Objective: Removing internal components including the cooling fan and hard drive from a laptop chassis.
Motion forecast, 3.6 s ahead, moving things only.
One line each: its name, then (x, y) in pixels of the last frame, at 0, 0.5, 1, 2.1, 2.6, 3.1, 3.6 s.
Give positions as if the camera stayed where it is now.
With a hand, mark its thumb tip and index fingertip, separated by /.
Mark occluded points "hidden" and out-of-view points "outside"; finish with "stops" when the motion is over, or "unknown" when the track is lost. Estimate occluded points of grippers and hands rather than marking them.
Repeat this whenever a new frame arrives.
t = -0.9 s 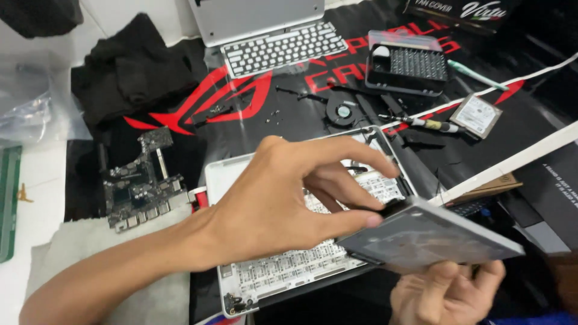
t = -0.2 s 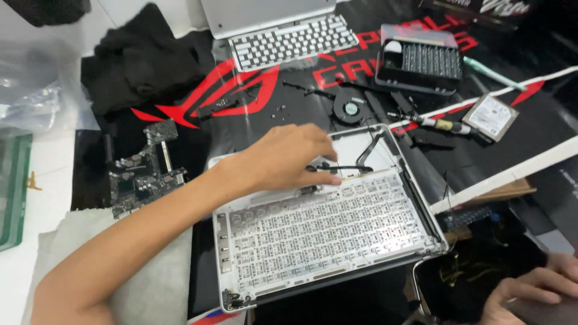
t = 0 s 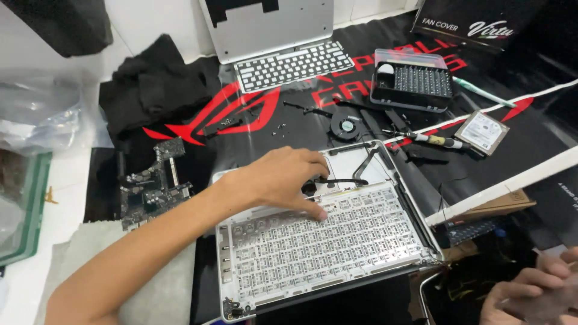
silver optical disc drive: (553, 287) (546, 279) (546, 277) (543, 264) (506, 240) (433, 234) (364, 258)
right hand: outside/(572, 248) (570, 261)/(559, 244) (547, 268)/(557, 245) (529, 272)/(549, 238) (522, 259)/(520, 228) (468, 252)/(479, 222) (403, 265)/(415, 234)

